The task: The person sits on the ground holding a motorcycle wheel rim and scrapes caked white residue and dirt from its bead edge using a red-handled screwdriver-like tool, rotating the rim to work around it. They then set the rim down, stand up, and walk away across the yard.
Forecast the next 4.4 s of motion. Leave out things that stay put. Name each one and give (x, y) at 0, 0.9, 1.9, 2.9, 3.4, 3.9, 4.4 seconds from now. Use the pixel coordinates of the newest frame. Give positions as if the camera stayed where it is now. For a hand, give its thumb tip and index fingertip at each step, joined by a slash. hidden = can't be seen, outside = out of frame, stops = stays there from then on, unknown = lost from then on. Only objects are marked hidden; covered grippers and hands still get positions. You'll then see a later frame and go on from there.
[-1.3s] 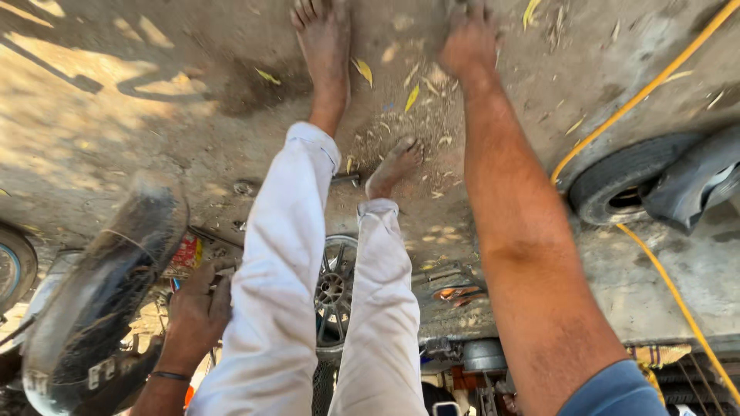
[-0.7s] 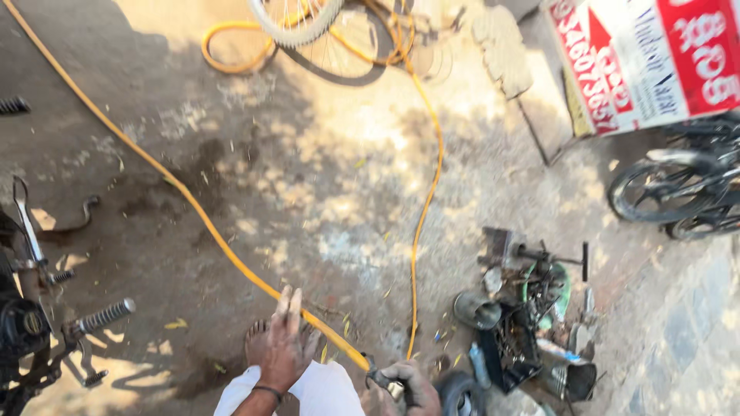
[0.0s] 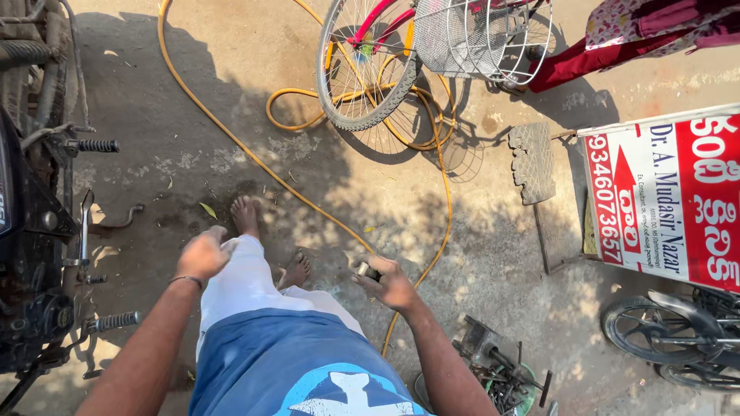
yellow air hose with metal nozzle: (289, 188) (293, 144) outside outside outside outside outside
left hand: (240, 239)/(228, 235) (276, 89)/(266, 89) outside outside outside outside outside
right hand: (360, 281)/(358, 265) (390, 106)/(396, 104) (394, 103)/(400, 104) outside outside outside outside

